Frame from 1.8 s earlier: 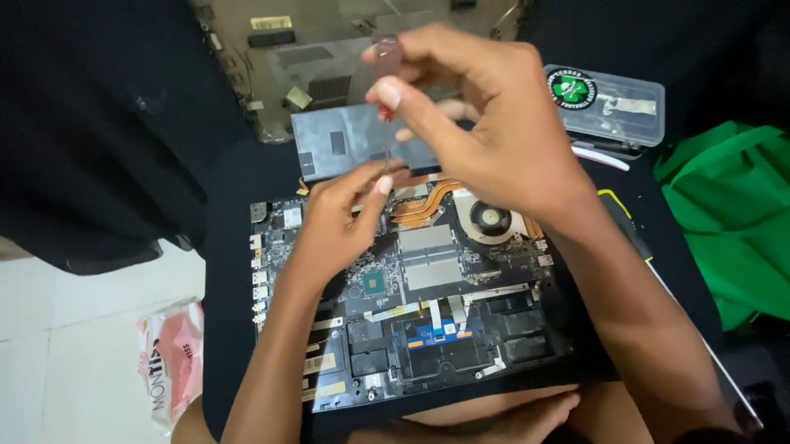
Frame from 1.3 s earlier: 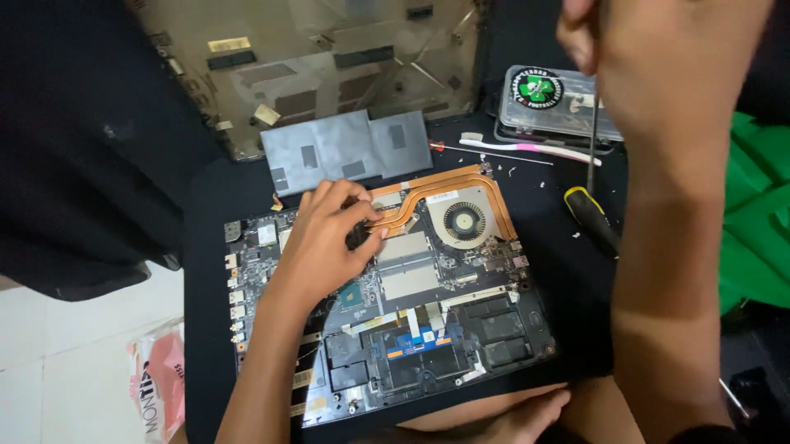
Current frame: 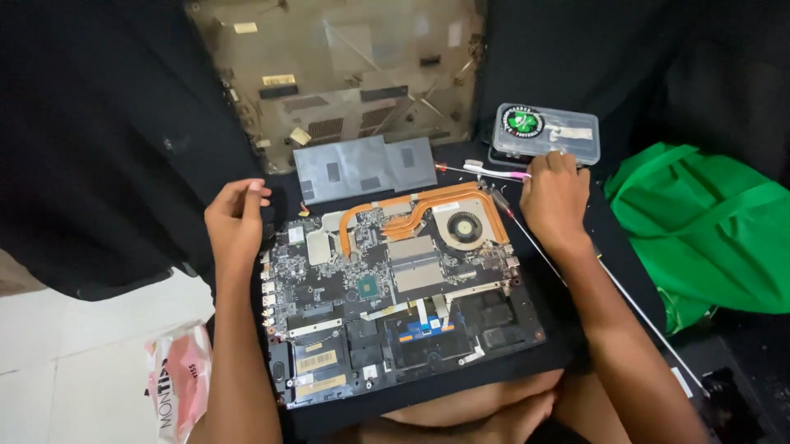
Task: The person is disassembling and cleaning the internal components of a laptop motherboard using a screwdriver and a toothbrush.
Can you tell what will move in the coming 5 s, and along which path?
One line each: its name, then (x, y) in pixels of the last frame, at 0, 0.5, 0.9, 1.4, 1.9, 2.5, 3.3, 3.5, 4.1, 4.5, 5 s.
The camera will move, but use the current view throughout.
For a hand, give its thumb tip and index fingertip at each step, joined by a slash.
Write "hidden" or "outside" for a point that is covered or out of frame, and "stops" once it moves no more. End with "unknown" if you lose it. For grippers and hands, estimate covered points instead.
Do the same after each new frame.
screwdriver with clear red handle: (516, 221) (516, 221) (516, 221) (516, 221) (516, 221) (516, 221) (516, 221) (516, 221) (511, 213) (503, 125) (359, 92)
pink and white toothbrush: (518, 175) (505, 183) (507, 175) (454, 204) (419, 217) (355, 231) (424, 163) (472, 163) (493, 179) stops
left hand: (253, 185)/(262, 180) (284, 186)/(292, 188) (285, 189)/(293, 189) (283, 189)/(292, 188) (280, 187)/(292, 184) (275, 185)/(288, 181) (323, 252)/(300, 200) (322, 250)/(304, 202) (305, 193)/(297, 206) (320, 195)/(326, 190) (349, 206)/(359, 200)
right hand: (528, 183)/(535, 176) (516, 193)/(520, 184) (521, 188)/(524, 181) (485, 224)/(480, 220) (451, 238)/(441, 240) (401, 232)/(395, 235) (455, 170)/(449, 158) (504, 170)/(499, 164) (508, 209)/(516, 209) (508, 98)/(514, 77) (354, 80)/(351, 80)

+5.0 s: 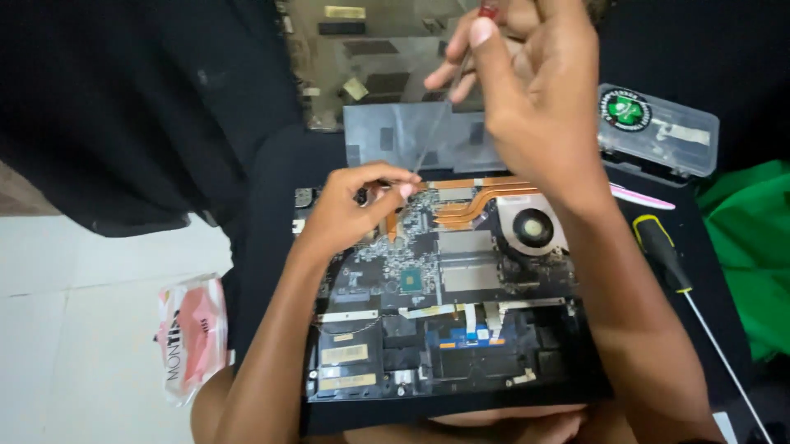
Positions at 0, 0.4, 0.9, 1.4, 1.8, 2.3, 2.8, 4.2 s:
screwdriver with clear red handle: (476, 35) (483, 53) (464, 65) (449, 78) (440, 81) (437, 96) (445, 98) (438, 77)
left hand: (408, 183)/(420, 177) (414, 191)/(421, 186) (415, 192)/(419, 194) (413, 192)/(421, 198) (412, 191)/(421, 192) (410, 191)/(427, 194) (417, 189)/(419, 192) (414, 185)/(417, 180)
right hand: (477, 14)/(471, 14) (462, 38)/(459, 1) (450, 52)/(445, 21) (418, 68)/(434, 38) (434, 58)/(436, 45) (433, 54)/(437, 21) (418, 58)/(452, 42) (422, 93)/(407, 110)

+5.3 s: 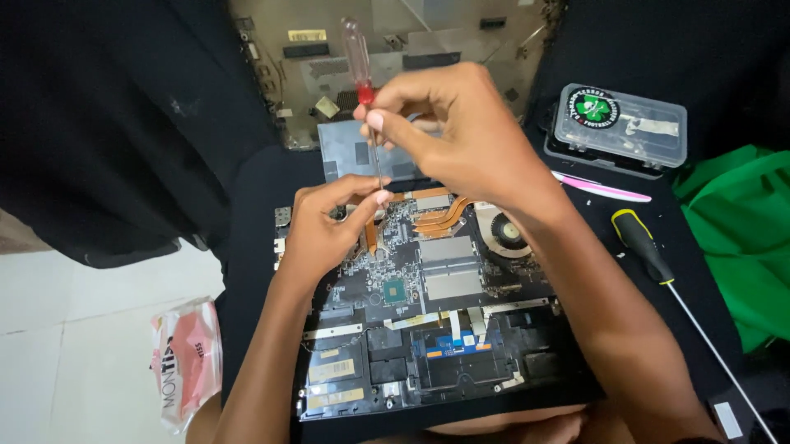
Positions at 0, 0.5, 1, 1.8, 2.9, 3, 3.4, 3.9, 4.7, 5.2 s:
screwdriver with clear red handle: (368, 111) (365, 123) (373, 116) (367, 123) (387, 134) (389, 134) (379, 124) (365, 137) (387, 95) (376, 111)
left hand: (385, 196)/(389, 182) (389, 196)/(387, 194) (386, 196)/(394, 187) (387, 196)/(385, 198) (396, 201)/(385, 211) (397, 202)/(387, 212) (391, 200)/(389, 206) (389, 202)/(393, 206) (347, 190)/(357, 185) (354, 201)/(364, 201)
right hand: (366, 113)/(368, 138) (359, 127)/(379, 147) (368, 128)/(367, 152) (365, 137)/(364, 156) (372, 106)/(355, 76) (366, 108)/(369, 106) (364, 103)/(379, 74) (353, 104)/(349, 93) (400, 69)/(399, 52) (378, 86)/(374, 62)

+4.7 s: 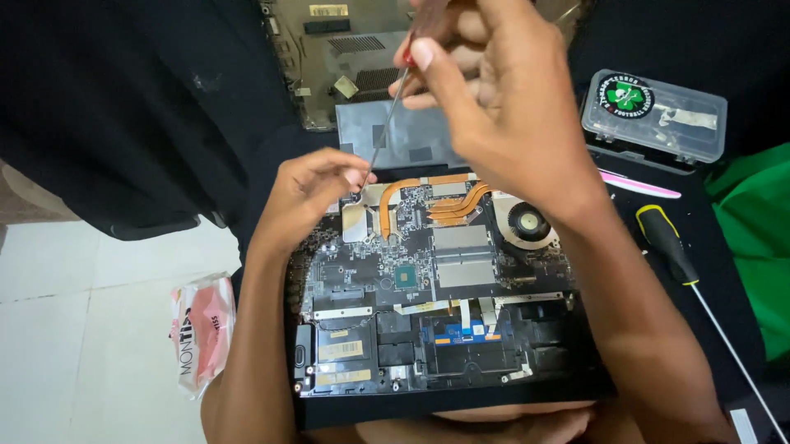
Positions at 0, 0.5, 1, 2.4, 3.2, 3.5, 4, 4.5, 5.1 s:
screwdriver with clear red handle: (405, 74) (394, 91) (389, 95) (323, 119) (334, 103) (330, 96) (327, 105) stops
left hand: (361, 172)/(371, 168) (368, 184)/(378, 185) (367, 185)/(377, 186) (359, 175)/(360, 166) (357, 159)/(348, 176) (355, 159)/(349, 170) (354, 156)/(344, 176) (358, 159)/(347, 168) (358, 161)/(358, 170)
right hand: (420, 45)/(420, 26) (396, 64)/(393, 37) (390, 69)/(388, 44) (325, 149)/(347, 163) (335, 134)/(340, 139) (333, 125)/(327, 123) (328, 127)/(336, 142) (330, 132)/(341, 146) (335, 128)/(323, 136)

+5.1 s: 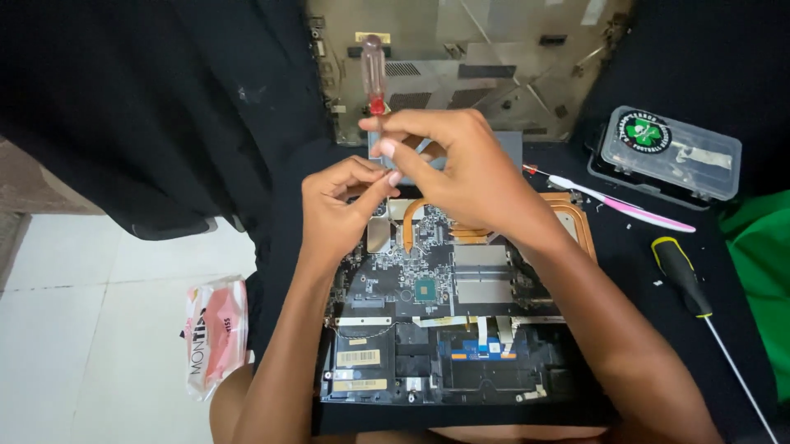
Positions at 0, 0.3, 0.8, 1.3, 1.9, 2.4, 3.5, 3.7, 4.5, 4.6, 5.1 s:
screwdriver with clear red handle: (379, 122) (383, 125) (379, 127) (378, 130) (382, 130) (381, 134) (417, 130) (406, 133) (398, 145) stops
right hand: (385, 145)/(371, 152) (381, 141)/(376, 159) (377, 147)/(372, 159) (376, 149)/(381, 168) (377, 143)/(373, 163) (378, 146)/(378, 166) (403, 115)/(394, 84) (404, 107)/(387, 78) (400, 116)/(376, 102) (392, 113)/(377, 112) (382, 114)/(383, 123)

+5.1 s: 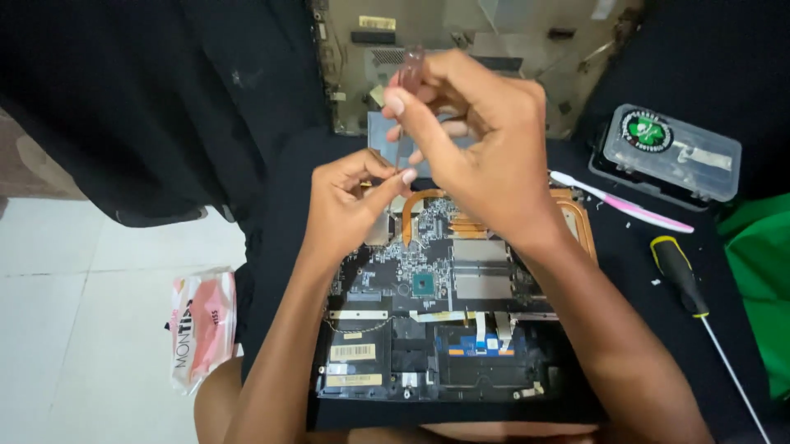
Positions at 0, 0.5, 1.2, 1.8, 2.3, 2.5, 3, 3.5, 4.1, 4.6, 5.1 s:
screwdriver with clear red handle: (402, 125) (444, 117) (509, 76) (483, 91) (475, 102) (475, 103) (461, 108) (454, 133) (438, 136) (448, 154) (443, 150)
left hand: (410, 174)/(401, 189) (417, 180)/(420, 160) (374, 178)/(391, 156) (386, 203)/(389, 160) (382, 193)/(393, 163) (394, 189)/(415, 176) (429, 217)/(439, 210) (436, 225)/(439, 220) (430, 221)/(440, 222) (440, 227)/(430, 224) (432, 223)/(447, 220)
right hand: (392, 91)/(392, 102) (448, 91)/(459, 69) (503, 62)/(515, 57) (471, 76)/(485, 67) (462, 95)/(493, 87) (461, 90)/(493, 81) (446, 97)/(487, 92) (433, 120)/(476, 100) (429, 156)/(442, 178) (429, 173)/(470, 192) (440, 169)/(436, 186)

